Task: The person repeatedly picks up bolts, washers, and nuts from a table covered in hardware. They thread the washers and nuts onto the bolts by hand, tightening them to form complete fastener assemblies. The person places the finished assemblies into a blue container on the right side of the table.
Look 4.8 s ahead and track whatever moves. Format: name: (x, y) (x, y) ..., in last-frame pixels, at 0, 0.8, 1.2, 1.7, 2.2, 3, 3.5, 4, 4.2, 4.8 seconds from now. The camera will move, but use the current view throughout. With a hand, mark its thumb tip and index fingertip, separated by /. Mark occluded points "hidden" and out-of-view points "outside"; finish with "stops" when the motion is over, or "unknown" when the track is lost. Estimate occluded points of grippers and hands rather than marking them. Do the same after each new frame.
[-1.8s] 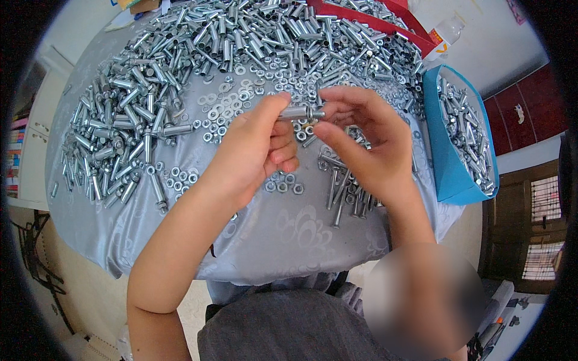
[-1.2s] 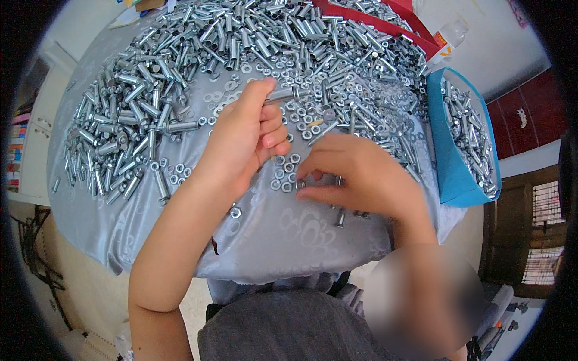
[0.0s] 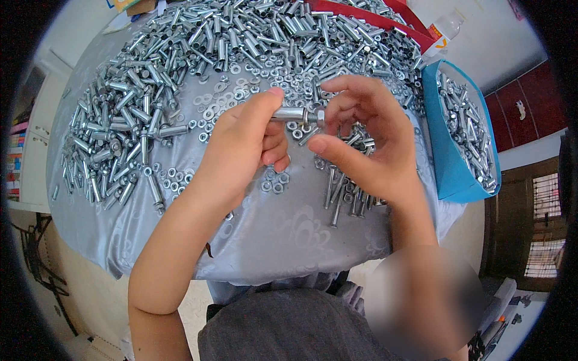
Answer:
steel sleeve anchor bolt with washers: (291, 114) (287, 115) (297, 121) (299, 124) (293, 121) (302, 123) (304, 125) (306, 131) (302, 127) (298, 131)
steel hex nut: (321, 116) (311, 118) (320, 126) (320, 128) (313, 123) (323, 126) (329, 130) (324, 129) (322, 129) hidden
left hand: (278, 90)/(270, 125) (275, 90)/(268, 129) (283, 93)/(272, 132) (288, 96)/(280, 134) (284, 95)/(274, 134) (290, 95)/(280, 136) (292, 96)/(276, 139) (296, 102)/(284, 143) (293, 102)/(283, 142) (314, 124)/(299, 133)
right hand: (316, 129)/(326, 120) (313, 140)/(320, 113) (313, 144)/(323, 127) (311, 149)/(318, 114) (312, 142)/(320, 107) (319, 141)/(328, 117) (318, 146)/(326, 124) (323, 146)/(328, 126) (315, 142)/(323, 124) (338, 109)/(332, 149)

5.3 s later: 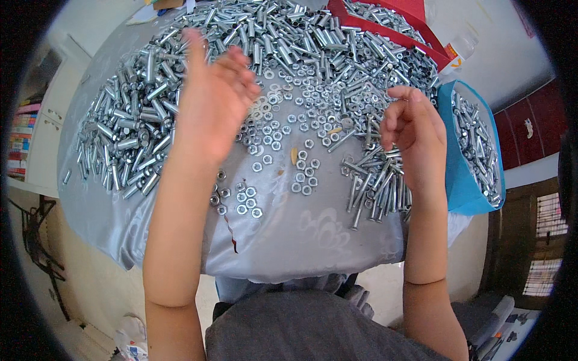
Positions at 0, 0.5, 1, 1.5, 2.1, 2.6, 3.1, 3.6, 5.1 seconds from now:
steel bolt with flared head: (351, 194) (351, 194) (351, 194) (351, 194) (352, 150) (349, 104) (318, 121) (335, 131) (313, 114)
steel expansion sleeve: hidden hidden hidden hidden hidden (423, 176) (346, 138) (348, 142) (316, 112)
left hand: (204, 35)/(244, 56) (375, 224)/(372, 215) outside outside (362, 184)/(350, 175) (348, 122)/(343, 113) (315, 126)/(310, 110) (337, 139)/(334, 130) (295, 101)/(295, 143)
right hand: (414, 92)/(388, 95) (431, 88)/(417, 89) (459, 92)/(447, 89) (446, 133)/(440, 132) (425, 200)/(417, 188) (419, 188)/(422, 172) (344, 156)/(349, 137) (347, 159)/(352, 139) (358, 163)/(359, 152)

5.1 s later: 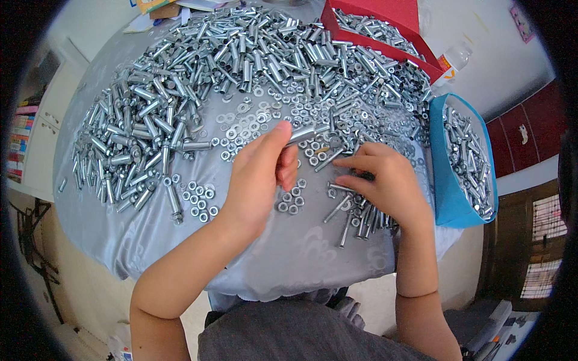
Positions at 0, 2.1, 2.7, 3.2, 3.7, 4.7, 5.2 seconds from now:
steel bolt with flared head: (300, 135) (313, 146) (314, 149) (317, 150) (316, 150) (316, 145) (328, 153)
steel expansion sleeve: (303, 134) (316, 145) (319, 147) (323, 146) (322, 147) (316, 143) (327, 152)
left hand: (282, 122)/(281, 164) (303, 132)/(293, 171) (303, 134)/(296, 175) (305, 135)/(298, 175) (307, 134)/(299, 174) (304, 133)/(295, 168) (313, 139)/(301, 176)
right hand: (347, 182)/(348, 170) (344, 170)/(344, 163) (339, 178)/(336, 168) (340, 176)/(338, 167) (339, 180)/(340, 169) (356, 148)/(350, 144) (357, 142)/(350, 137)

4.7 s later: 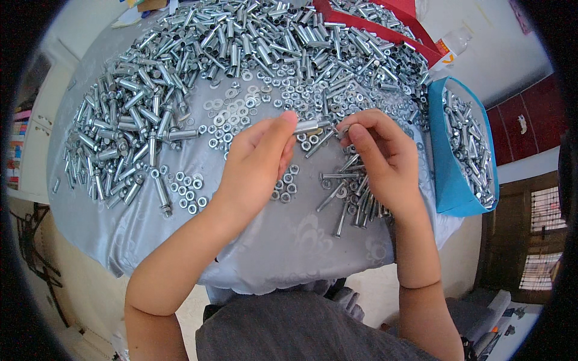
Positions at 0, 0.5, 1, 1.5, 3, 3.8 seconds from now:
steel bolt with flared head: (305, 127) (317, 136) (314, 130) (314, 130) (295, 127) (297, 134)
steel expansion sleeve: (307, 126) (319, 136) (316, 130) (316, 130) (297, 127) (299, 134)
flat steel washer: (341, 131) (343, 124) (332, 125) (330, 127) (308, 126) (310, 134)
left hand: (293, 116)/(285, 154) (303, 122)/(291, 162) (297, 118)/(297, 159) (297, 115)/(295, 159) (282, 107)/(267, 151) (287, 113)/(270, 156)
right hand: (350, 131)/(344, 127) (352, 125)/(344, 119) (346, 132)/(340, 121) (344, 139)/(342, 122) (341, 191)/(337, 178) (339, 185)/(339, 171)

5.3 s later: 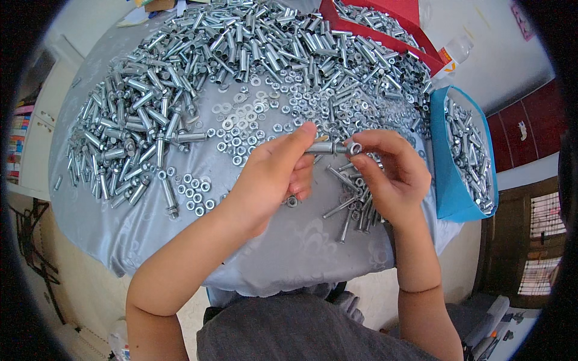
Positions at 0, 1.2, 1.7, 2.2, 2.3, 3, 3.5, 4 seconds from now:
steel bolt with flared head: (319, 147) (320, 150) (331, 164) (333, 163) (331, 163) (332, 164) (328, 161) (330, 166)
steel expansion sleeve: (321, 147) (322, 150) (334, 165) (336, 164) (333, 163) (335, 165) (331, 161) (333, 167)
flat steel washer: (334, 148) (333, 152) (346, 170) (344, 168) (344, 167) (343, 165) (342, 163) (343, 170)
steel hex nut: (355, 148) (343, 153) (352, 171) (351, 170) (350, 169) (348, 166) (346, 163) (349, 172)
left hand: (309, 122)/(290, 167) (311, 133)/(307, 169) (323, 140)/(310, 177) (327, 142)/(308, 181) (323, 140)/(307, 180) (327, 143)/(307, 182) (321, 139)/(310, 179) (322, 146)/(314, 182)
right hand: (349, 160)/(358, 138) (341, 166)/(354, 167) (337, 179)/(353, 173) (336, 192)/(348, 176) (337, 182)/(347, 171) (339, 184)/(351, 164) (337, 184)/(343, 166) (337, 179)/(345, 171)

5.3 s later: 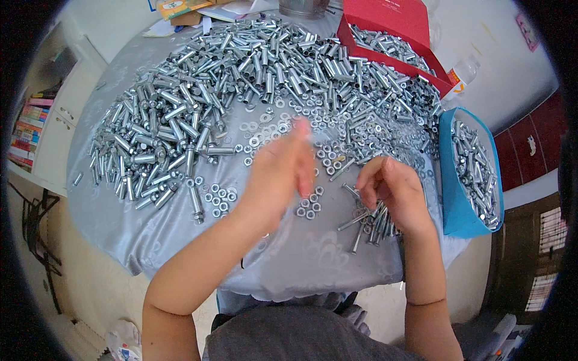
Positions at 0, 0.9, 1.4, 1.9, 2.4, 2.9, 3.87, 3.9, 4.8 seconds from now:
steel bolt with flared head: (352, 221) (355, 220) (362, 205) (326, 136) (319, 126) (313, 126) (347, 165) (346, 164) (355, 180)
steel expansion sleeve: hidden hidden hidden hidden hidden (419, 207) (364, 184) (362, 183) (366, 186)
left hand: (289, 117)/(299, 161) (354, 231)/(348, 219) (349, 211)/(349, 203) (315, 147)/(319, 149) (309, 140)/(312, 137) (306, 141)/(307, 136) (337, 164)/(326, 135) (336, 163)/(325, 136) (345, 186)/(342, 178)
right hand: (384, 158)/(359, 188) (411, 142)/(421, 121) (423, 139)/(427, 127) (424, 159)/(422, 147) (421, 180)/(421, 170) (417, 210)/(419, 196) (355, 195)/(368, 155) (354, 194)/(367, 155) (352, 191)/(355, 170)

